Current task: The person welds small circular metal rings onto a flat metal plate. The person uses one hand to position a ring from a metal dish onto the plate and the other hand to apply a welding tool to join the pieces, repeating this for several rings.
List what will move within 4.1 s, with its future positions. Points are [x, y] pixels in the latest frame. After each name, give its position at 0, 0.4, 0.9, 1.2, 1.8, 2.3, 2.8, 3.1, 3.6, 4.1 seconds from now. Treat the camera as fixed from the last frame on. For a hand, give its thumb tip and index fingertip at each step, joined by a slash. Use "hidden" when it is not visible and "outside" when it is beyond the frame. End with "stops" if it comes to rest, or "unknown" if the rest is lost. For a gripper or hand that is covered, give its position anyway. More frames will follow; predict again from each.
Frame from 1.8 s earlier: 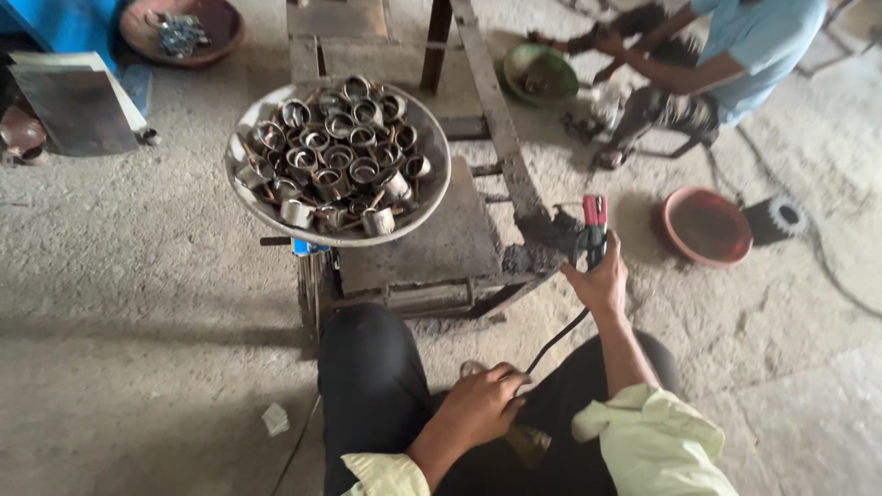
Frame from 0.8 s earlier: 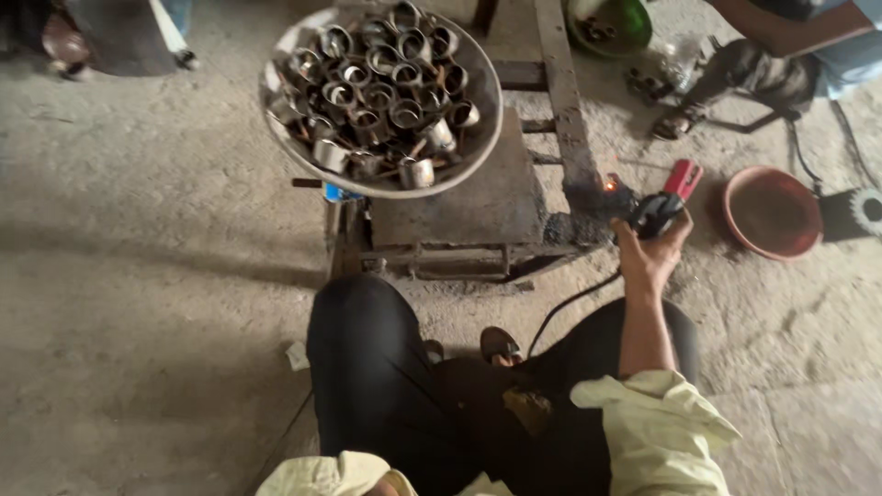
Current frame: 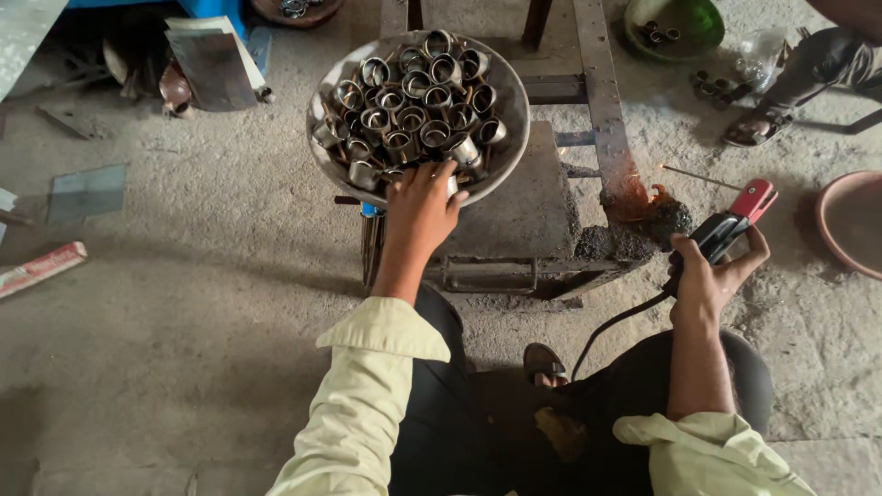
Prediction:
red and black welding electrode holder: [728, 225] [735, 239] [722, 245] [722, 246] [695, 241] [700, 249] [682, 275] [671, 292] [596, 292] [590, 290]
steel ring with pin: [446, 186] [456, 175] [537, 205] [526, 204] [531, 201] [526, 204] stops
left hand: [459, 195]/[449, 164] [455, 166]/[457, 154] [519, 203]/[518, 201] [506, 207]/[506, 199] [497, 210]/[498, 197] [494, 210]/[497, 194] [489, 211]/[497, 193] [501, 210]/[504, 203] [496, 211]/[502, 207] [492, 214]/[500, 209]
right hand: [678, 241]/[751, 227] [685, 255]/[754, 240] [672, 266]/[743, 249] [671, 268]/[742, 252] [647, 275]/[719, 239] [653, 277]/[725, 240] [662, 276]/[713, 255] [622, 311]/[673, 285] [560, 307]/[599, 288] [555, 306]/[595, 284]

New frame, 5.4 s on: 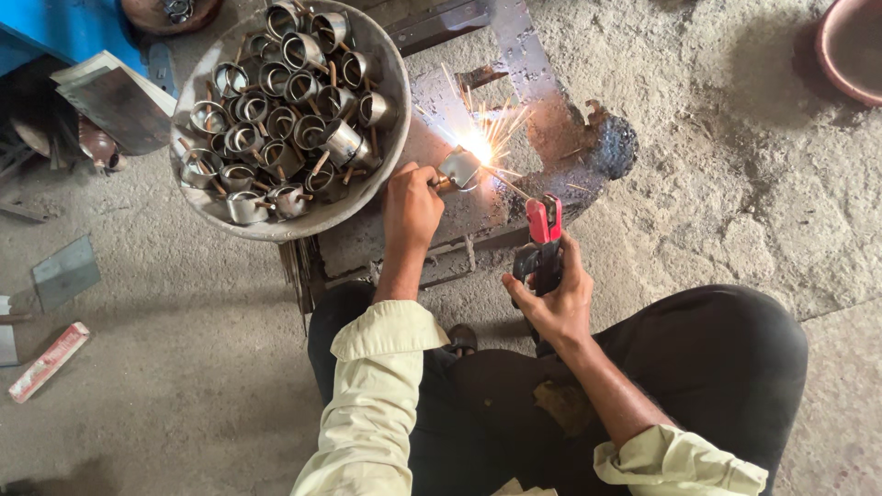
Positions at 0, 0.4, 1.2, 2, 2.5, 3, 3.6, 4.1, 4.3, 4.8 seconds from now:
red and black welding electrode holder: [546, 245] [546, 247] [549, 244] [561, 241] [552, 244] [547, 247] [545, 245] [556, 243] [586, 237] [609, 223]
right hand: [510, 279]/[546, 233] [511, 278]/[552, 230] [511, 275]/[552, 233] [520, 271]/[551, 238] [515, 275]/[547, 239] [509, 280]/[548, 233] [508, 277]/[546, 235] [515, 272]/[542, 252] [540, 261]/[579, 237] [558, 252]/[602, 223]

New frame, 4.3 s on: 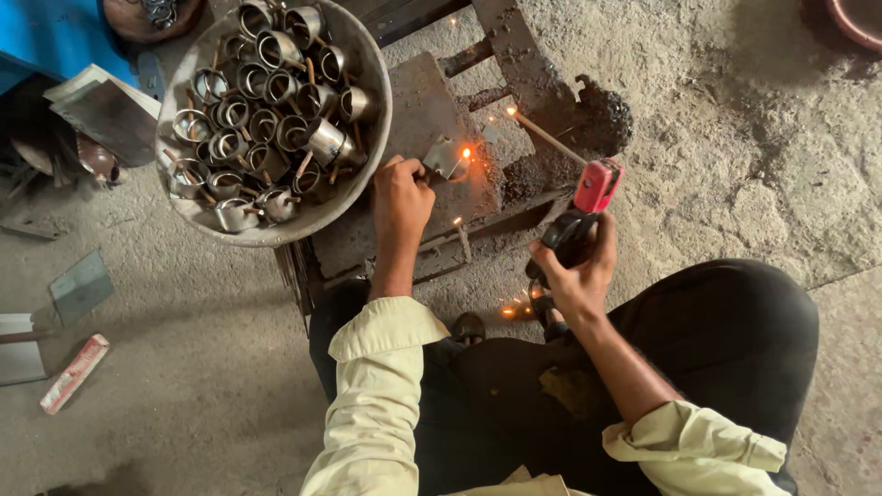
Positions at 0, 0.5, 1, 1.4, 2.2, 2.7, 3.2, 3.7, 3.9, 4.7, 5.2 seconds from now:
red and black welding electrode holder: [582, 215] [603, 199] [579, 202] [544, 223] [541, 225] [620, 186] [828, 194] [804, 193] [753, 188] [547, 181] [588, 177]
steel ring with pin: [445, 158] [445, 158] [442, 161] [447, 159] [447, 160] [447, 151] [457, 160] [470, 146] [551, 116] [801, 154] [801, 154]
steel ring with pin: [325, 142] [325, 142] [325, 142] [325, 142] [325, 142] [325, 142] [325, 142] [325, 142] [325, 142] [334, 160] [462, 179]
left hand: [419, 177]/[419, 174] [415, 176]/[417, 168] [410, 176]/[416, 158] [409, 174]/[414, 159] [410, 172]/[418, 157] [409, 166]/[413, 155] [425, 187]/[411, 173] [452, 167]/[444, 165] [534, 102]/[528, 101] [317, 179]/[313, 148] [441, 188]/[448, 181]
right hand: [535, 242]/[575, 215] [552, 233]/[596, 199] [537, 239]/[594, 195] [515, 260]/[560, 203] [512, 262]/[554, 202] [570, 220]/[615, 185] [783, 191]/[817, 191] [783, 185]/[788, 188] [764, 183]/[753, 170] [520, 219]/[549, 177] [546, 212]/[615, 165]

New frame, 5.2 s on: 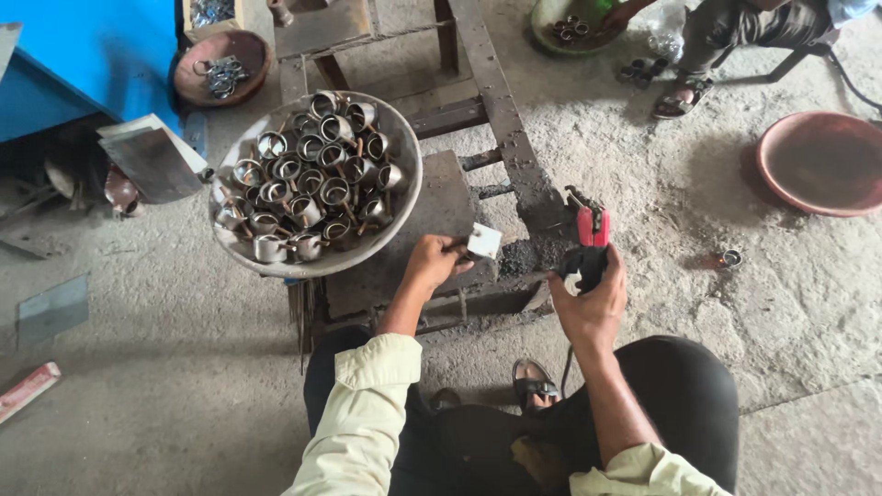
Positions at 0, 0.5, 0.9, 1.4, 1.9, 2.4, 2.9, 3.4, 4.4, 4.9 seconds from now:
red and black welding electrode holder: [593, 249] [607, 265] [560, 289] [552, 290] [550, 287] [550, 287] [550, 288] [553, 286] [576, 279] [578, 270]
steel ring with pin: [484, 241] [481, 231] [479, 230] [481, 233] [479, 227] [479, 228] [479, 229] [484, 228] stops
left hand: [465, 246]/[471, 243] [452, 242]/[454, 233] [451, 241]/[454, 232] [454, 242]/[458, 236] [455, 243]/[458, 234] [456, 240]/[459, 232] [453, 244]/[455, 233] [457, 241]/[461, 233] [468, 248]/[486, 227] [475, 248]/[489, 230]
right hand: [555, 275]/[616, 242] [564, 287]/[611, 263] [529, 316]/[571, 278] [522, 317]/[565, 272] [522, 315]/[567, 271] [522, 314]/[565, 273] [520, 314]/[557, 275] [523, 313]/[566, 272] [555, 301]/[567, 280] [560, 295]/[566, 275]

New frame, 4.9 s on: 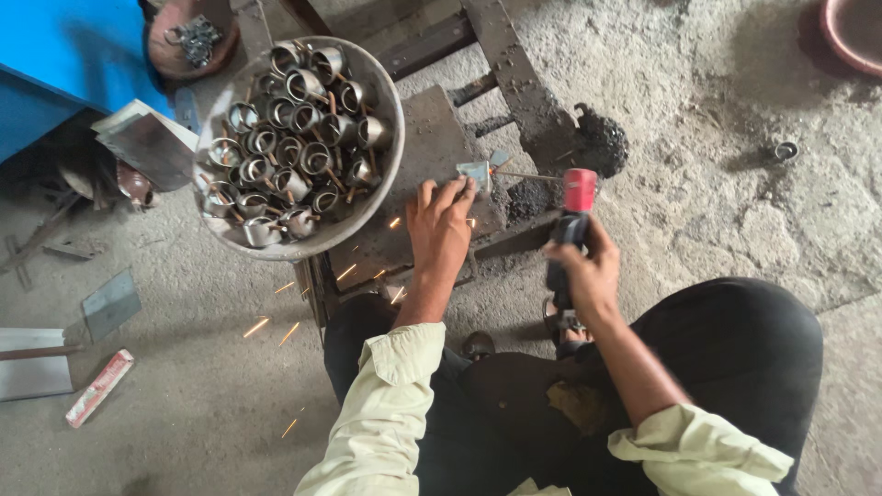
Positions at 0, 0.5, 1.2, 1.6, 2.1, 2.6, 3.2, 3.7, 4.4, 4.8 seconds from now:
red and black welding electrode holder: [573, 216] [539, 235] [542, 239] [581, 222] [536, 251] [614, 198] [726, 218] [602, 278] [540, 279] [534, 292]
steel ring with pin: [474, 178] [472, 181] [477, 179] [479, 175] [478, 179] [524, 139] [701, 137] [568, 274] [513, 278] hidden
left hand: [460, 206]/[472, 184] [455, 214]/[470, 183] [460, 226]/[464, 173] [465, 210]/[455, 167] [469, 215]/[458, 167] [436, 233]/[417, 216] [406, 248]/[386, 225] [354, 377]/[334, 359] [370, 368]/[356, 346] [374, 363]/[365, 340]
right hand: [555, 247]/[561, 223] [537, 266]/[559, 202] [540, 268]/[559, 204] [574, 232]/[569, 222] [542, 273]/[533, 220] [606, 222]/[608, 199] [676, 221]/[733, 212] [588, 293]/[604, 259] [538, 300]/[542, 265] [537, 314]/[537, 281]

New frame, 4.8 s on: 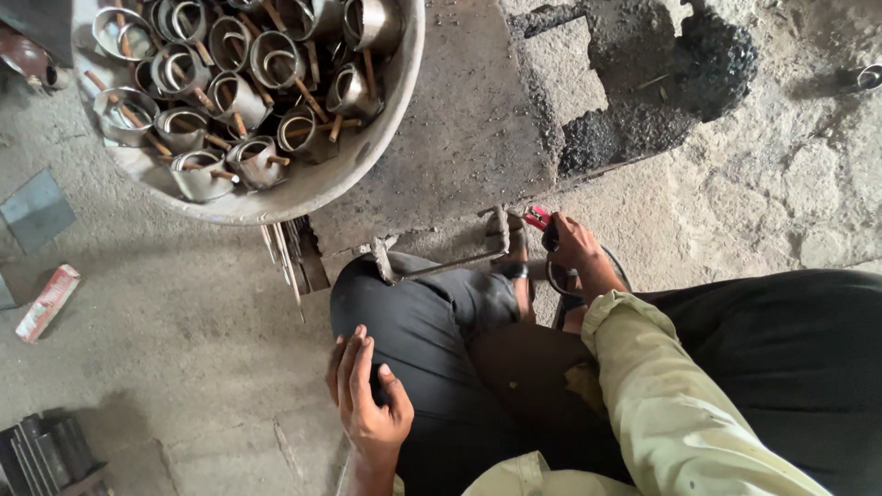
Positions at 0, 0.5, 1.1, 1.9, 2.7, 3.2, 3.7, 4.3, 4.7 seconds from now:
red and black welding electrode holder: [547, 229] [606, 209] [648, 198] hidden outside outside [875, 47] outside [788, 109]
left hand: [379, 365]/[365, 337] [379, 361]/[365, 336] [381, 368]/[370, 339] [412, 409]/[385, 397] [277, 178]/[219, 146] [297, 176]/[241, 141] [254, 95]/[247, 44] [289, 71]/[315, 40] [319, 37]/outside
right hand: [547, 255]/[552, 216] [598, 197]/[593, 199] [634, 182]/[658, 190] outside [837, 86]/outside [779, 134]/outside [760, 131]/outside [876, 127]/outside [733, 190]/[826, 110]

